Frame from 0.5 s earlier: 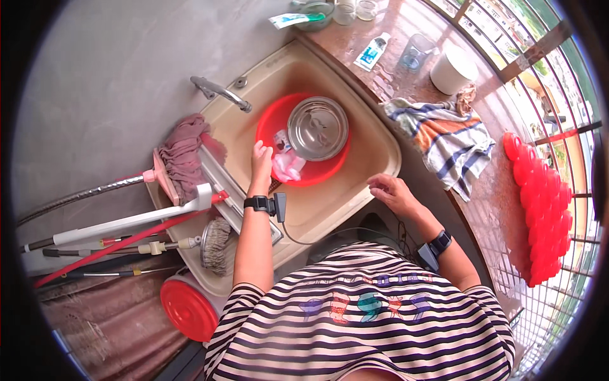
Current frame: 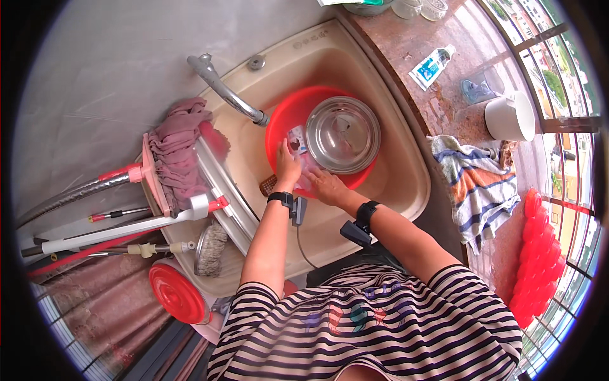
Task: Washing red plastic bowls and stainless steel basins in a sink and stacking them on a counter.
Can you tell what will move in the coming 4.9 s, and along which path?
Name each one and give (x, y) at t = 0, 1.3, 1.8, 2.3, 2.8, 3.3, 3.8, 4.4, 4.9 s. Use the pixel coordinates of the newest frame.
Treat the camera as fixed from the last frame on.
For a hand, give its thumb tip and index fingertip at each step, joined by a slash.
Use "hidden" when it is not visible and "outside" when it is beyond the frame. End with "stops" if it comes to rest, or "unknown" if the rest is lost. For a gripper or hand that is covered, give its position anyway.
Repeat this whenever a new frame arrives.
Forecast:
shiny shallow steel basin: (343, 134) (343, 134) (319, 124) (342, 104) (353, 130) (349, 145) (346, 142) (288, 162) (308, 169)
deep matte steel basin: hidden hidden hidden (308, 83) (318, 103) (321, 116) (340, 126) stops
pink and white dishcloth: (306, 171) (321, 175) (337, 158) (337, 158) (337, 158) (337, 158) (341, 161) (344, 163) (318, 147)
small white cup: (297, 140) (304, 167) (312, 172) (308, 162) (313, 163) (304, 156) (294, 160) stops
left hand: (297, 154)/(283, 137) (302, 173)/(292, 155) (301, 172)/(297, 157) (297, 164)/(296, 142) (305, 171)/(307, 148) (304, 156)/(300, 139) (305, 162)/(300, 155) (276, 188)/(270, 172) (302, 195)/(291, 174)
right hand: (313, 187)/(308, 171) (336, 173)/(335, 161) (345, 134)/(348, 133) (374, 97)/(366, 82) (383, 122)/(373, 103) (377, 135)/(376, 117) (385, 141)/(388, 129) (325, 177)/(323, 164) (318, 142)/(312, 133)

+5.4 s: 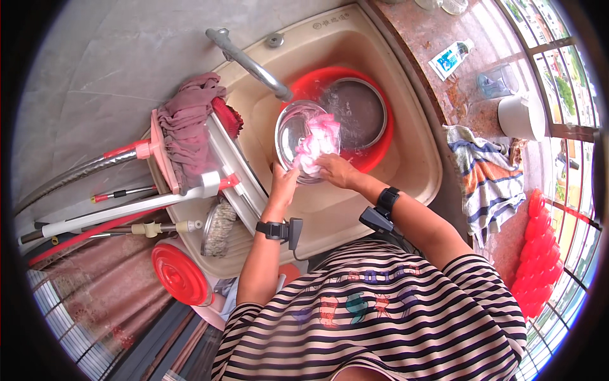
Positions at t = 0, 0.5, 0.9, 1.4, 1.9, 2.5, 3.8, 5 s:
shiny shallow steel basin: (304, 140) (281, 127) (285, 146) (268, 150) (300, 150) (362, 205) (519, 292) (514, 297)
deep matte steel basin: (355, 113) (355, 113) (359, 108) (363, 159) (401, 162) (448, 277) (497, 297) (497, 275)
pink and white dishcloth: (319, 141) (333, 135) (333, 135) (333, 135) (333, 135) (333, 135) (333, 135) hidden
left hand: (299, 170)/(292, 150) (273, 167)/(251, 135) (278, 183)/(264, 159) (266, 184)/(256, 164) (273, 178)/(259, 149) (316, 213)/(325, 195) (502, 257)/(519, 264) (492, 268)/(514, 273)
right hand: (317, 172)/(313, 165) (362, 146)/(358, 140) (361, 145)/(360, 143) (380, 136)/(378, 134) (427, 159)/(423, 157) (450, 253)/(446, 253) (479, 304)/(479, 300) (441, 325)/(440, 322)

